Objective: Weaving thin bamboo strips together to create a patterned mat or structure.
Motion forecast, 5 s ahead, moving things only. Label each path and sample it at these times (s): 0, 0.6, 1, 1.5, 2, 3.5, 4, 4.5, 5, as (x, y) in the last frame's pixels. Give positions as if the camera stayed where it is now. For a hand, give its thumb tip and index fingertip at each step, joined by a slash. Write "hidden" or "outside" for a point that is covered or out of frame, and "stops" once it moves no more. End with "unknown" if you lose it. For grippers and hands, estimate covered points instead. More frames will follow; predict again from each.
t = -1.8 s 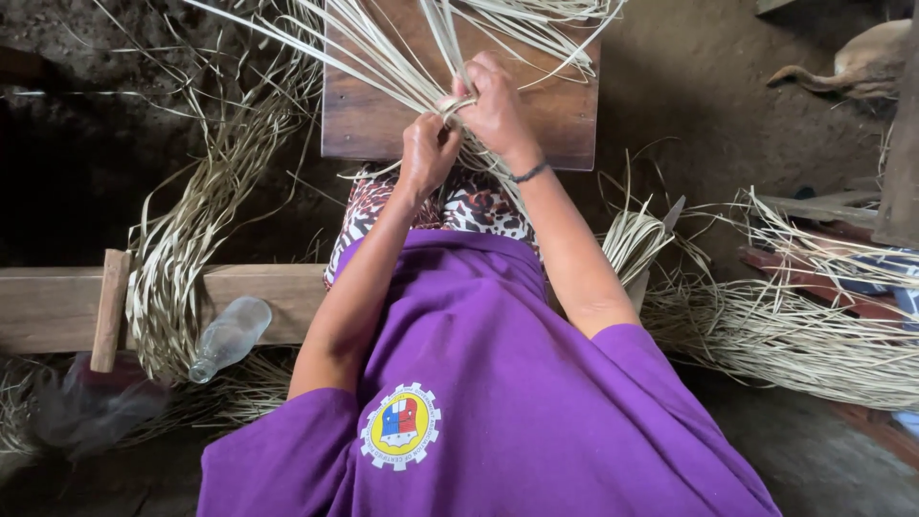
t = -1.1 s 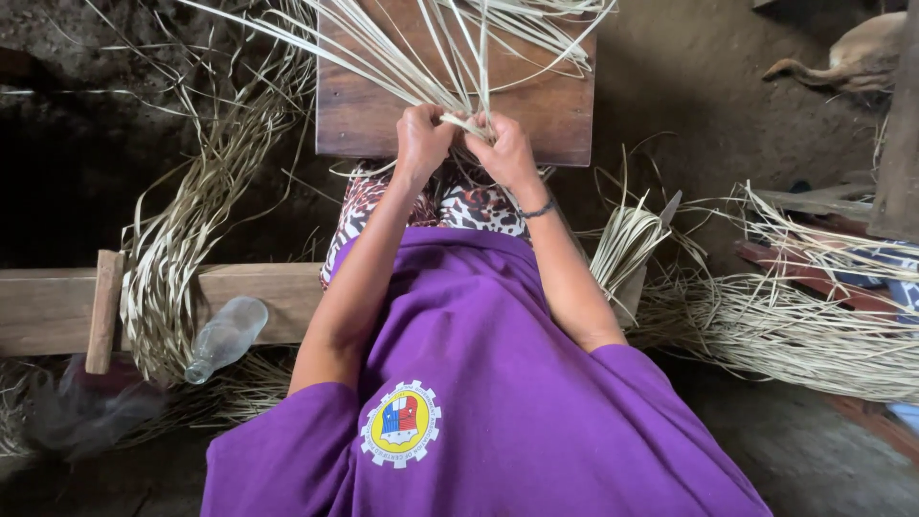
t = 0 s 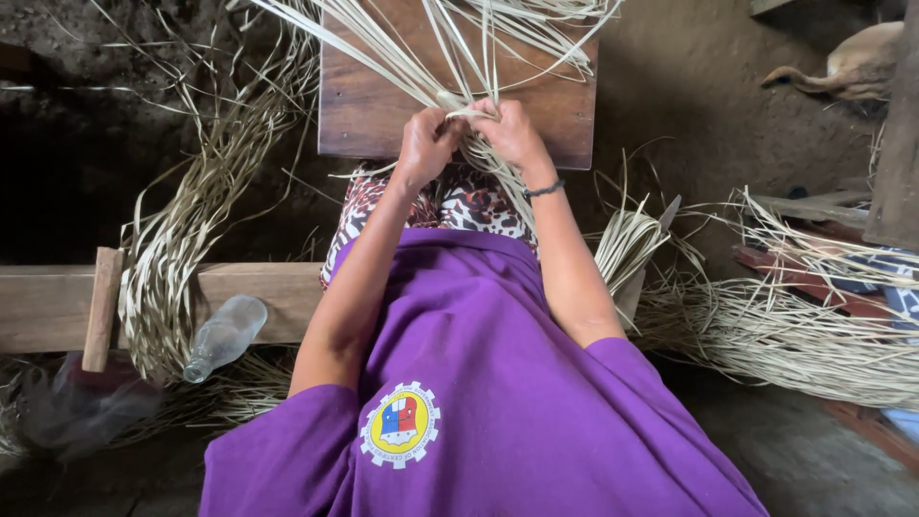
left hand: (459, 125)/(456, 134) (455, 131)/(456, 124) (458, 124)/(458, 122) (462, 122)/(460, 127) (462, 116)/(459, 124) stops
right hand: (464, 124)/(465, 119) (466, 103)/(455, 96) (467, 136)/(487, 139) (481, 127)/(496, 134) (479, 137)/(498, 141) (480, 113)/(475, 102) (475, 133)/(495, 138) (480, 130)/(497, 133) (477, 128)/(491, 141)

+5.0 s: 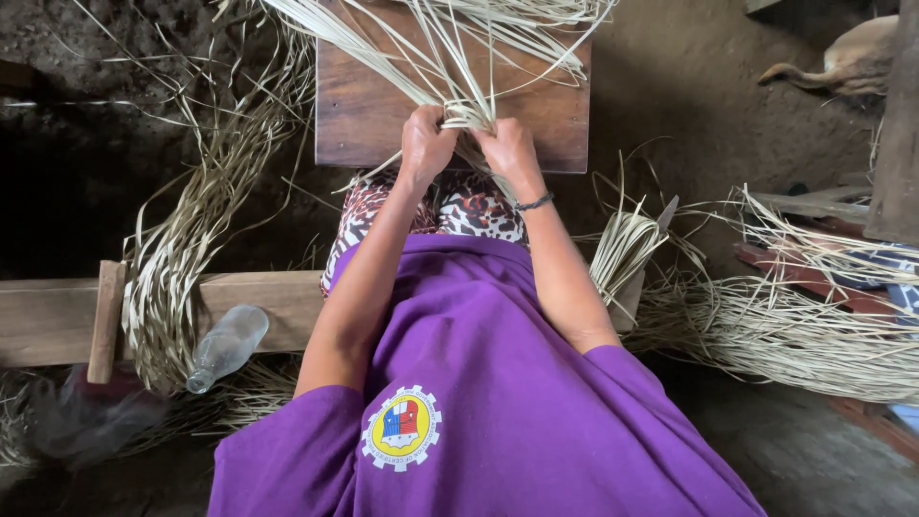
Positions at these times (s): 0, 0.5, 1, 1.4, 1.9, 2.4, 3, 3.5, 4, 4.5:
partly woven bundle of bamboo strips: (467, 115) (463, 111) (452, 103) (469, 120) (469, 117) (470, 119) (471, 112) (472, 120) stops
left hand: (455, 119)/(453, 126) (460, 126)/(453, 130) (455, 124)/(454, 122) (456, 125)/(453, 123) (460, 122)/(456, 129) (461, 127)/(459, 130) (464, 132)/(455, 133) (461, 133)/(457, 129) stops
right hand: (473, 133)/(487, 145) (464, 123)/(466, 118) (462, 99)/(453, 94) (469, 135)/(480, 131) (478, 131)/(483, 144) (477, 138)/(485, 147) (474, 123)/(479, 113) (479, 132)/(496, 136) (490, 138)/(512, 105) (478, 166)/(479, 147)

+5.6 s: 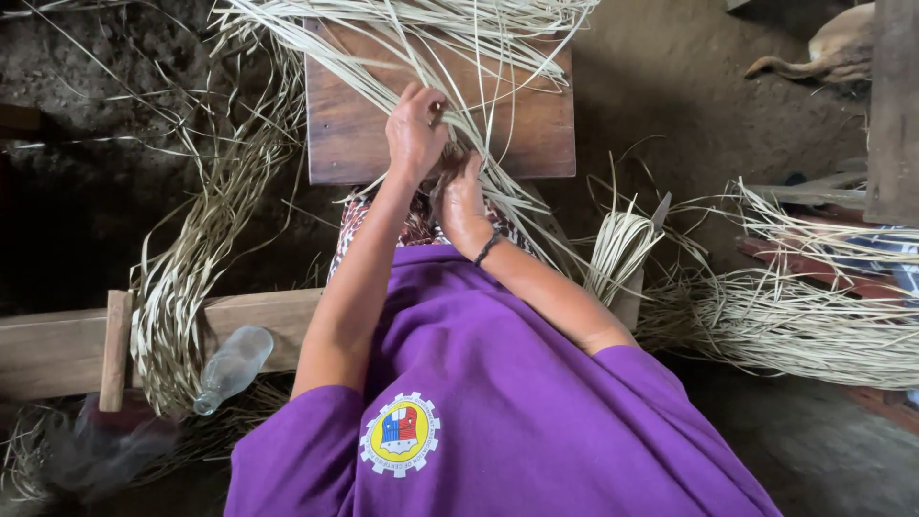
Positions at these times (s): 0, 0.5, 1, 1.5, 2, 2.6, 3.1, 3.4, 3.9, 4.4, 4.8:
partly woven bundle of bamboo strips: (458, 134) (447, 144) (445, 150) (448, 146) (463, 154) (465, 147) (456, 136) (455, 132) (449, 137) (437, 149) (437, 149)
single thin bamboo strip: hidden hidden hidden hidden hidden hidden outside outside (567, 79) (538, 140) (492, 147)
left hand: (434, 122)/(443, 104) (370, 26)/outside (305, 7)/(279, 2) (433, 145)/(424, 156) (434, 147)/(429, 158) (448, 148)/(431, 159) (440, 159)/(430, 157) (437, 157)/(433, 156) (468, 163)/(460, 161) (539, 210)/(542, 179) (509, 168)/(509, 170)
right hand: (450, 178)/(461, 164) (450, 185)/(455, 153) (458, 183)/(458, 156) (462, 171)/(459, 147) (568, 163)/(542, 153) (577, 223)/(582, 196) outside outside (582, 111)/(577, 112) (536, 198)/(542, 197) (539, 209)/(530, 207)

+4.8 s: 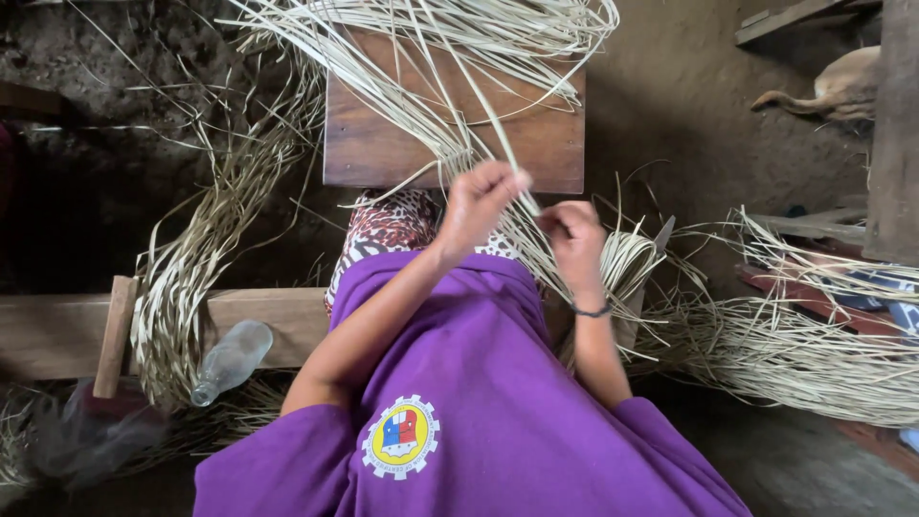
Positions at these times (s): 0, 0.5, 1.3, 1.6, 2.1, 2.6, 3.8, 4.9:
single thin bamboo strip: (510, 158) (522, 135) (561, 152) (548, 166) (449, 164) (439, 172) (514, 146) (493, 158)
left hand: (526, 179)/(526, 181) (178, 21)/(173, 14) (499, 219)/(494, 224) (319, 184)/(316, 198) (463, 187)/(469, 181) (285, 195)/(299, 183) (443, 176)/(449, 171) (465, 227)/(471, 229)
right hand: (550, 222)/(541, 219) (647, 218)/(647, 214) (571, 183)/(571, 194) (655, 177)/(658, 189) (479, 171)/(479, 173) (554, 168)/(558, 173) (657, 111)/(645, 119) (461, 184)/(461, 195)

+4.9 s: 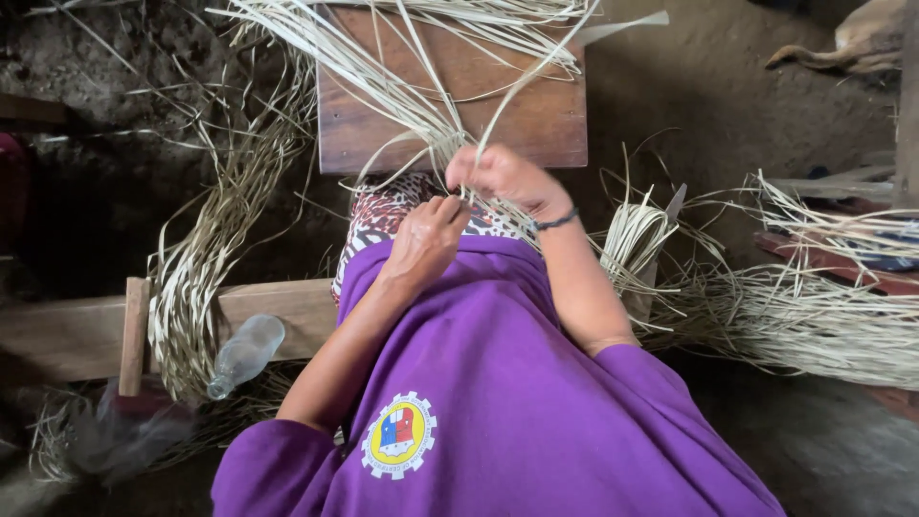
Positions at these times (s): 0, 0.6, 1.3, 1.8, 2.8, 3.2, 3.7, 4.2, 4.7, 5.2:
single thin bamboo strip: (484, 141) (512, 140) (469, 119) (447, 137) (456, 140) (443, 141) (434, 148) (450, 152) stops
left hand: (460, 214)/(466, 216) (357, 253)/(358, 252) (451, 170)/(456, 162) (360, 168)/(362, 165) (436, 154)/(437, 148) (440, 155)/(444, 151) (439, 158)/(443, 154) (440, 150)/(444, 151) stops
right hand: (452, 171)/(452, 182) (637, 37)/(616, 46) (468, 162)/(455, 139) (474, 135)/(474, 123) (480, 133)/(477, 132) (447, 136)/(439, 136) (434, 148)/(438, 141) (448, 168)/(456, 162) (460, 153)/(462, 151) (455, 155)/(460, 156)

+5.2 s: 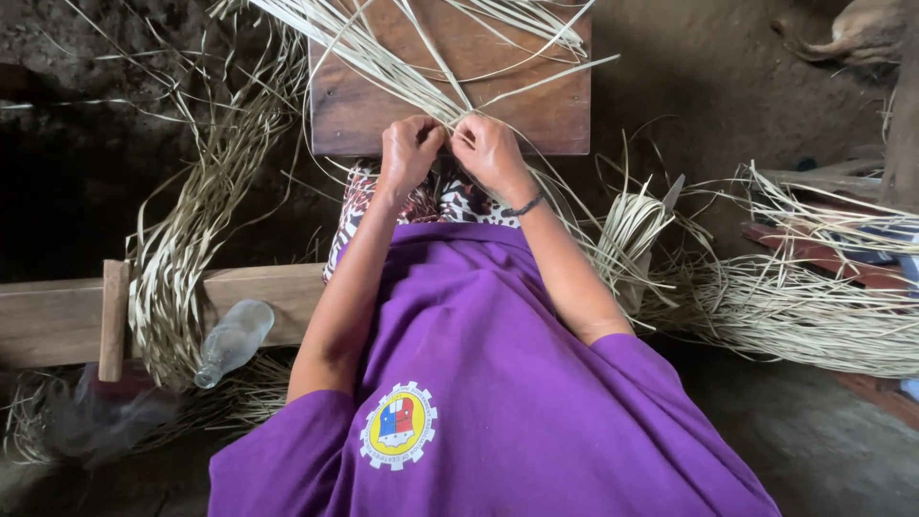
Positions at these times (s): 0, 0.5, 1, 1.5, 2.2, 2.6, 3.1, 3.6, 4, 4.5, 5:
partly woven bundle of bamboo strips: (458, 118) (458, 116) (457, 119) (440, 110) (435, 105) (433, 105) (443, 116) (453, 116) (449, 114) (441, 104) (438, 111)
single thin bamboo strip: (449, 131) (450, 131) (445, 132) (433, 118) (435, 115) (428, 120) (442, 128) (447, 127) (447, 126) (439, 116) (435, 120)
right hand: (454, 141)/(458, 142) (456, 142)/(458, 147) (453, 145)/(449, 145) (435, 120)/(435, 127) (441, 108)/(429, 109) (432, 120)/(430, 114) (450, 145)/(450, 142) (454, 138)/(460, 140) (457, 140)/(456, 144) (444, 114)/(439, 109) (443, 127)/(434, 116)

